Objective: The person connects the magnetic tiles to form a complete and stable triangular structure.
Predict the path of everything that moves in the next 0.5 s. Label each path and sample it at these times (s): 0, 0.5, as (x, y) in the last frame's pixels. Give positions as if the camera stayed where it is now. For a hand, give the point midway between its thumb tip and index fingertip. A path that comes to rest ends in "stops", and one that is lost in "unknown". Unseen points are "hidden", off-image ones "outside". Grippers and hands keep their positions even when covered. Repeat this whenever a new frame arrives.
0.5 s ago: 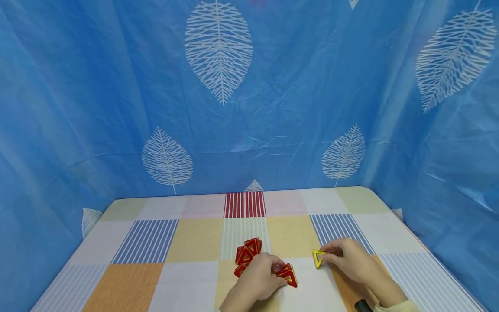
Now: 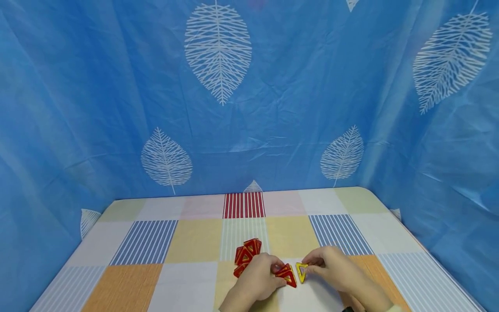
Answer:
right hand: (305, 271) (293, 277)

